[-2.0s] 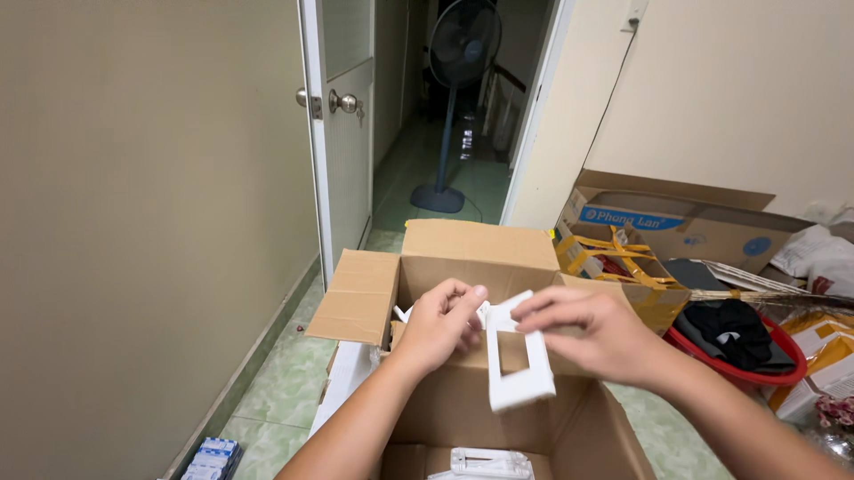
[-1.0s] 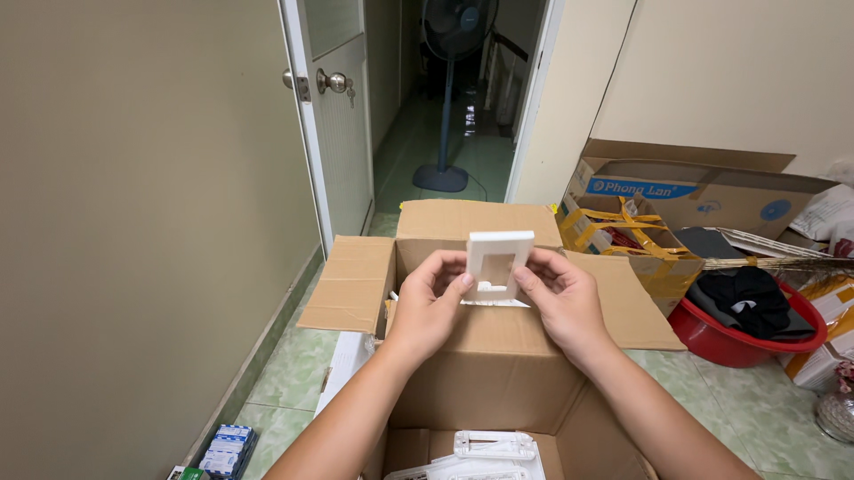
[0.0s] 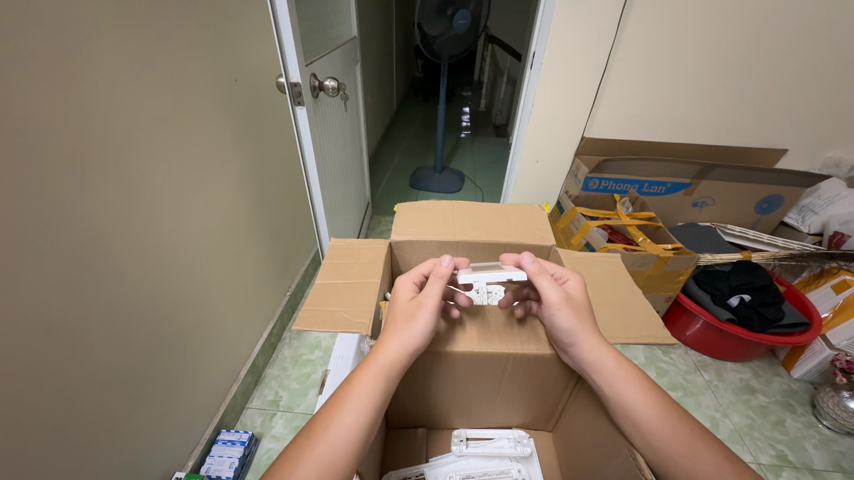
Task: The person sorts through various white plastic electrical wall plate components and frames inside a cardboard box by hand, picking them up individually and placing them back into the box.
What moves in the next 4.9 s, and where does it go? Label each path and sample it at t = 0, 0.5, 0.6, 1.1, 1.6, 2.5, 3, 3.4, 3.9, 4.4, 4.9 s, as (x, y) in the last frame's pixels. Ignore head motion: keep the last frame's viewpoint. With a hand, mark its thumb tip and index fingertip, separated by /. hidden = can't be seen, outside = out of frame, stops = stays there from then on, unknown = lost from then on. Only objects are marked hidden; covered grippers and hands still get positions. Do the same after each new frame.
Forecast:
white wall plate with large rectangular opening: (491, 276) (488, 271) (488, 276) (489, 267) (495, 290) (483, 273) (490, 274) (483, 268) (486, 277) (479, 291) (494, 277)
left hand: (449, 258)/(468, 265) (460, 274)/(454, 266) (465, 279)/(461, 265) (467, 274)/(464, 263) (507, 311)/(494, 295) (463, 270)/(457, 254) (464, 278)/(470, 266) (462, 271)/(466, 263) (463, 274)/(467, 264) (467, 285)/(462, 278) (484, 283)/(457, 277)
right hand: (523, 257)/(503, 260) (505, 275)/(520, 251) (493, 290)/(506, 262) (510, 266)/(510, 255) (503, 276)/(490, 266) (514, 274)/(503, 261) (505, 277)/(520, 279) (507, 274)/(502, 262) (508, 274)/(498, 262) (487, 302)/(510, 291) (504, 279)/(514, 274)

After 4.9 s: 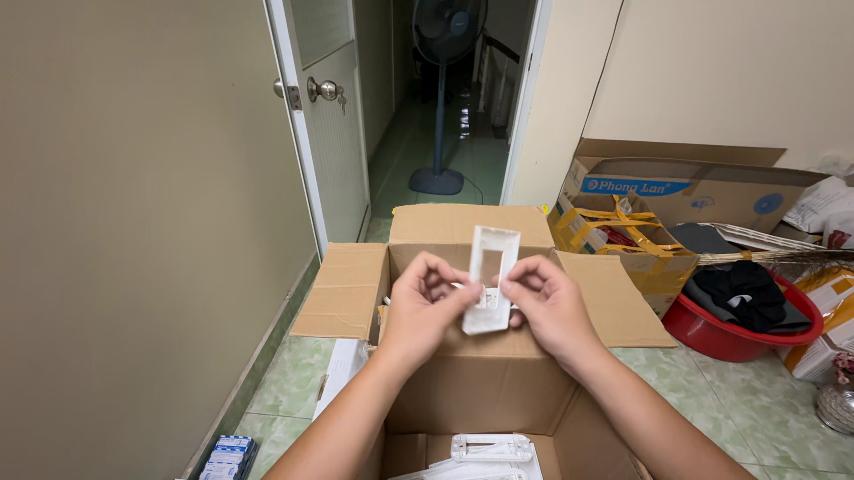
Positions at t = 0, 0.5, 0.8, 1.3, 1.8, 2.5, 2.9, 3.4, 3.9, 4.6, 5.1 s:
white wall plate with large rectangular opening: (490, 280) (475, 298) (480, 293) (480, 293) (480, 293) hidden hidden hidden hidden hidden hidden
white perforated mounting frame: (491, 447) (491, 447) (491, 447) (469, 425) (450, 404) (477, 264) (482, 266) (485, 267) (485, 282) (482, 270) (482, 271)
white perforated mounting frame: hidden hidden hidden hidden (514, 439) (465, 442) stops
left hand: (480, 287)/(453, 280) (445, 264)/(433, 274) (452, 267)/(436, 283) (459, 276)/(445, 289) (465, 282)/(449, 294) (460, 283)/(462, 273) (459, 281)/(462, 275) (462, 284)/(458, 266) (456, 276)/(463, 269) (460, 283)/(453, 266) (457, 281)/(454, 261)
right hand: (500, 282)/(510, 277) (500, 288)/(490, 282) (465, 362)/(459, 375) (451, 455)/(459, 454) (466, 403)/(481, 414) (494, 266)/(480, 264) (497, 269)/(487, 263) (501, 272)/(494, 262) (501, 272)/(505, 252) (504, 274)/(496, 267) (500, 274)/(490, 273)

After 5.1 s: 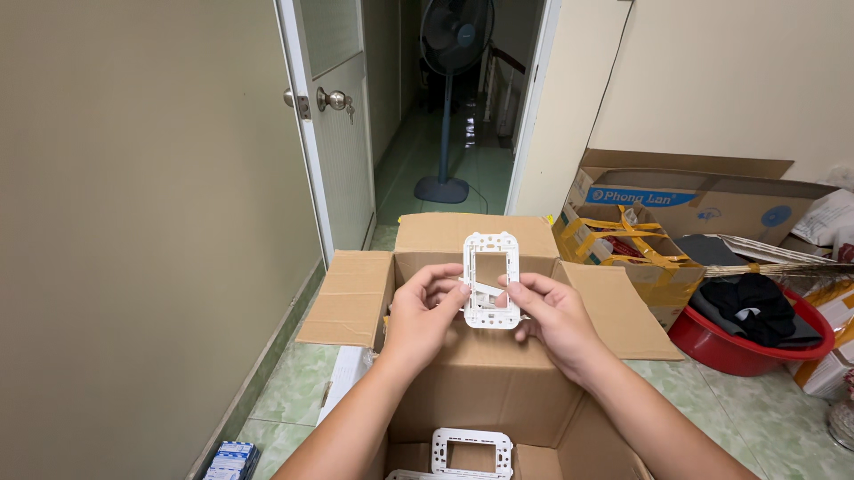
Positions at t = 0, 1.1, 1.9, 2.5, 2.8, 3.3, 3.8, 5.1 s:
left hand: (466, 290)/(462, 270) (462, 277)/(471, 289) (476, 293)/(479, 280) (459, 278)/(471, 274) (459, 273)/(471, 275) (465, 291)/(462, 272) (470, 296)/(473, 269) (473, 283)/(462, 292)
right hand: (508, 284)/(498, 282) (514, 287)/(501, 271) (506, 290)/(511, 271) (517, 278)/(504, 272) (521, 280)/(501, 276) (509, 289)/(517, 279) (504, 296)/(509, 281) (499, 305)/(490, 291)

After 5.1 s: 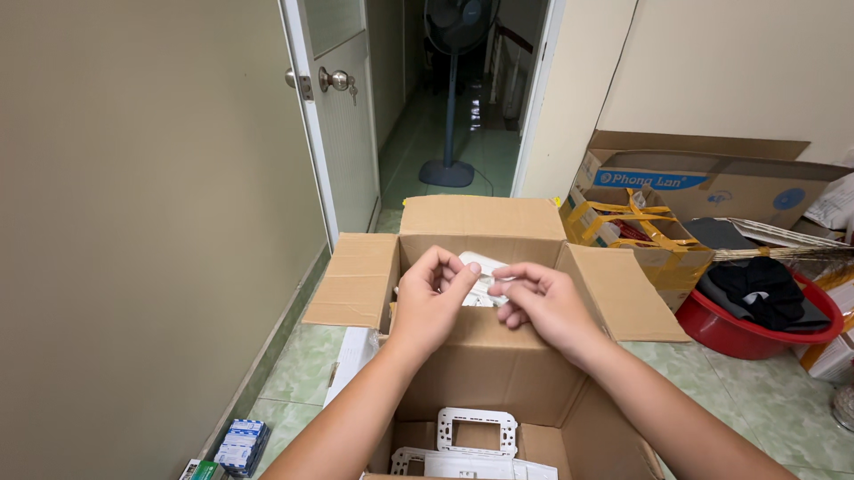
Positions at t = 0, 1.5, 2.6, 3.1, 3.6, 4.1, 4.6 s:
white perforated mounting frame: (476, 433) (489, 279) (491, 270) (488, 287) (488, 266) (487, 275) (493, 271)
left hand: (476, 267)/(465, 275) (479, 283)/(478, 272) (472, 276)/(461, 250) (468, 271)/(469, 271) (467, 275)/(454, 271) (473, 283)/(467, 263) (493, 286)/(482, 266)
right hand: (502, 288)/(493, 275) (506, 261)/(500, 252) (507, 270)/(505, 259) (507, 273)/(502, 269) (508, 273)/(516, 254) (497, 290)/(508, 265) (504, 278)/(498, 265)

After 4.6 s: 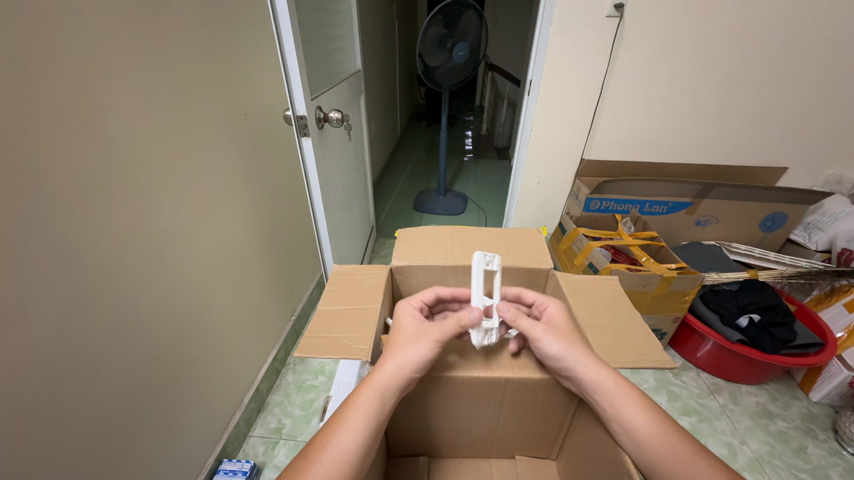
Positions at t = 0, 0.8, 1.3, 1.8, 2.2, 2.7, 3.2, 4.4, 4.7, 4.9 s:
white perforated mounting frame: (486, 299) (486, 301) (491, 292) (486, 297) (489, 300) (484, 297) (486, 303) (464, 315) stops
left hand: (485, 314)/(475, 294) (470, 304)/(455, 289) (469, 305)/(469, 289) (464, 299)/(463, 288) (451, 285)/(468, 293) (458, 301)/(453, 288) (458, 305)/(460, 285) (430, 277)/(425, 281) (455, 288)/(448, 296) (465, 297)/(455, 307)
right hand: (496, 306)/(490, 293) (502, 304)/(502, 288) (499, 308)/(501, 290) (498, 304)/(503, 295) (515, 288)/(493, 297) (505, 298)/(512, 290) (499, 308)/(508, 300) (492, 313)/(482, 306) (456, 402)/(436, 398) (465, 479)/(436, 460)

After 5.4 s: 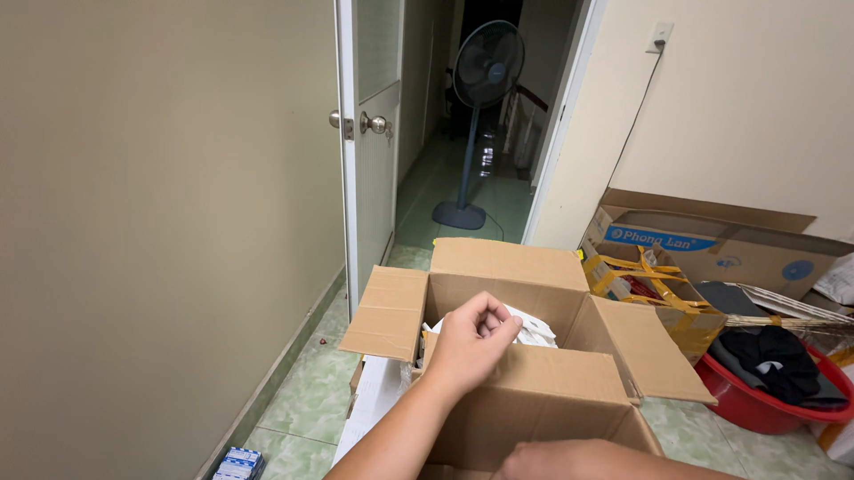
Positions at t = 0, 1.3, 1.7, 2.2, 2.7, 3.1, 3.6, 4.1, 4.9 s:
white wall plate with small opening: hidden (521, 319) (536, 305) (530, 317) (528, 319) (523, 316) (518, 328) (527, 324) (530, 311)
left hand: (515, 322)/(504, 331) (502, 311)/(507, 313) (505, 309)/(515, 303) (506, 310)/(509, 305) (497, 298)/(507, 304) (499, 313)/(490, 299) (500, 320)/(495, 300) (526, 327)/(505, 299) (508, 311)/(512, 310)
right hand: outside (538, 317)/(533, 312) (547, 317)/(549, 302) (553, 315)/(556, 303) (558, 311)/(539, 312) (549, 320)/(557, 310) (531, 338)/(541, 323) (540, 328)/(546, 312) (554, 315)/(547, 309)

